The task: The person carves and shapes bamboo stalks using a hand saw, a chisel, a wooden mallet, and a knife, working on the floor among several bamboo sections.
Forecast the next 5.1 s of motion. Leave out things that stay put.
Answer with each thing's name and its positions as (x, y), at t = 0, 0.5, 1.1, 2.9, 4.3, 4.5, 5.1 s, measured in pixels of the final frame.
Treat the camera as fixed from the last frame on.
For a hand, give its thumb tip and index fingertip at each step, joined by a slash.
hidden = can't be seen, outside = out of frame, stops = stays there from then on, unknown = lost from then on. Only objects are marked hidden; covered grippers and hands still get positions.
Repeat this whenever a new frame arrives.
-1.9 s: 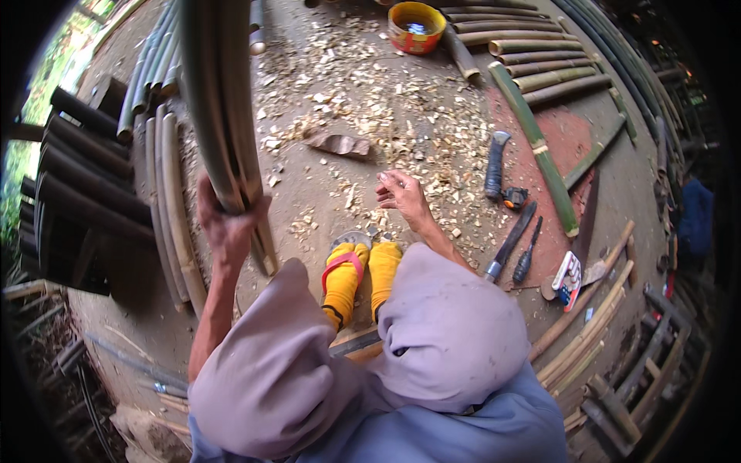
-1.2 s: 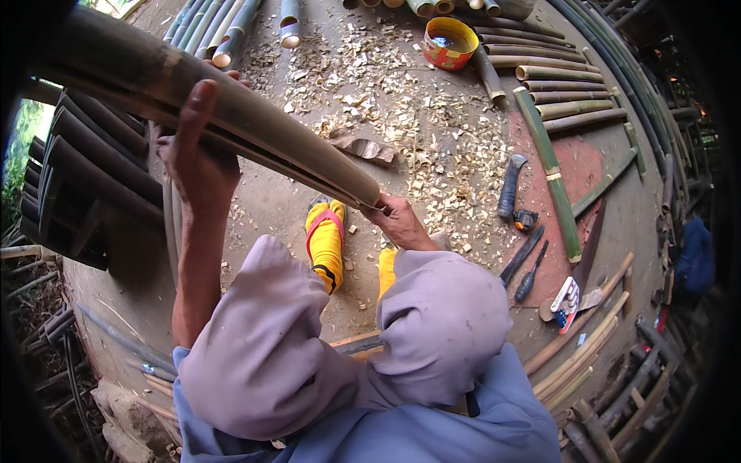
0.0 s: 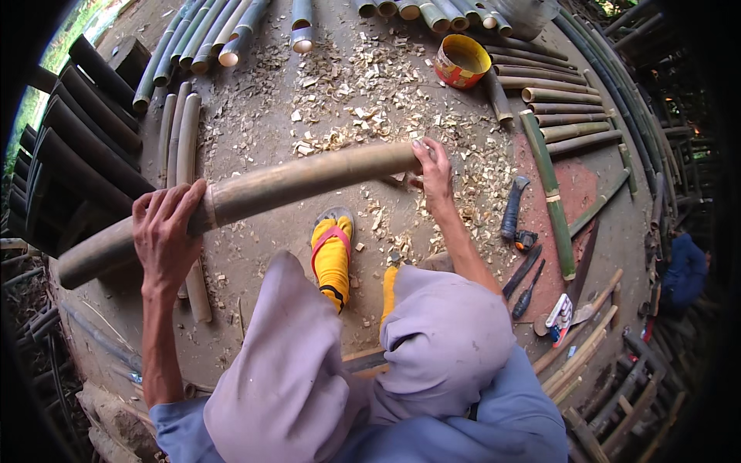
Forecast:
split bamboo section: (212, 205) (174, 154) (77, 204) (355, 191) stops
long knife with dark handle: (522, 271) (522, 271) (522, 271) (515, 276) (316, 207) stops
wooden log mallet: (438, 264) (438, 264) (438, 264) (438, 264) (451, 291) stops
left hand: (190, 225)/(201, 183) (218, 178)/(213, 157) (40, 209)/(52, 180) (356, 247)/(358, 234) (287, 240)/(275, 228) stops
right hand: (418, 142)/(417, 140) (339, 210)/(329, 216) (421, 248)/(420, 253) (471, 306)/(491, 299) (441, 318)/(468, 289) (441, 317)/(468, 288) (440, 312)/(468, 284)

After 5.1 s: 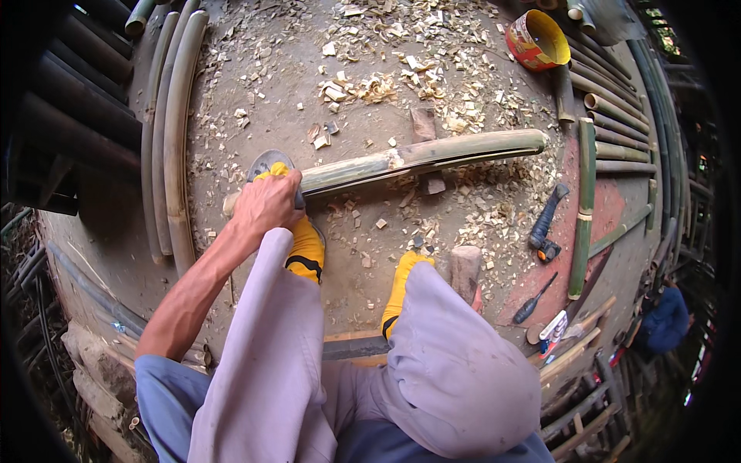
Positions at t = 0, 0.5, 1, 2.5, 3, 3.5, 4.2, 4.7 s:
long knife with dark handle: (345, 184) (338, 185) (339, 187) (344, 185) (423, 150) (340, 179) (331, 177) (332, 172)
wooden log mallet: (465, 280) (472, 205) (458, 186) (479, 226) hidden hidden (473, 208) (425, 177)
left hand: (297, 209)/(287, 190) (283, 213)/(276, 194) (285, 213)/(281, 196) (275, 207)/(271, 189) (323, 177)/(327, 143) (279, 213)/(275, 185) (267, 203)/(271, 182) (269, 197)/(277, 177)
right hand: (448, 303)/(483, 282) (441, 243)/(488, 198) (418, 223)/(466, 172) (450, 253)/(496, 223) unknown

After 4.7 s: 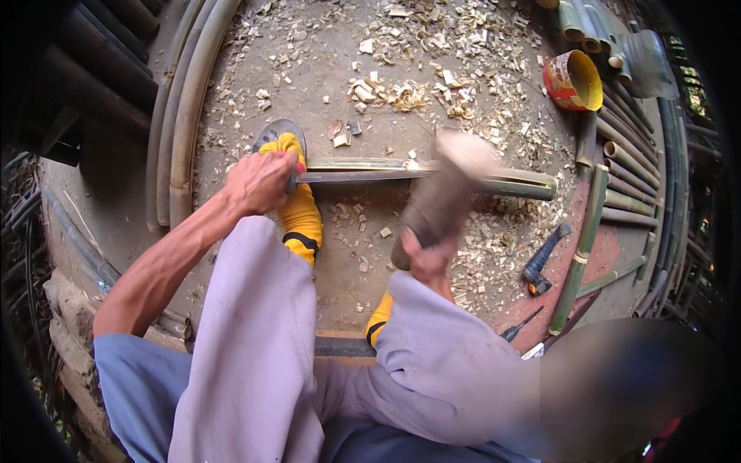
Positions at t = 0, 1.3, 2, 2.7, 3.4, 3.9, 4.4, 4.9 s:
split bamboo section: (408, 172) (408, 172) (408, 172) (408, 172) (408, 172) (396, 168) (516, 349) hidden
long knife with dark handle: (345, 176) (335, 180) (340, 183) (583, 277) (490, 311) (496, 300) hidden hidden
wooden log mallet: (440, 203) (401, 185) (457, 254) (465, 322) stops
black-handled chisel: (521, 325) (521, 325) (521, 325) (521, 325) (521, 325) (513, 320) (517, 340) (525, 398)
left hand: (278, 190)/(288, 170) (278, 195)/(285, 176) (283, 212)/(286, 189) (529, 354)/(543, 321) (363, 175)/(359, 153) (449, 184)/(458, 155) unknown
right hand: (406, 236)/(459, 189) (389, 222)/(434, 173) (434, 283)/(477, 254) (498, 333)/(513, 316) (447, 340)/(460, 342) (481, 332)/(494, 336) (515, 321)/(510, 320) (510, 410)/(532, 389)

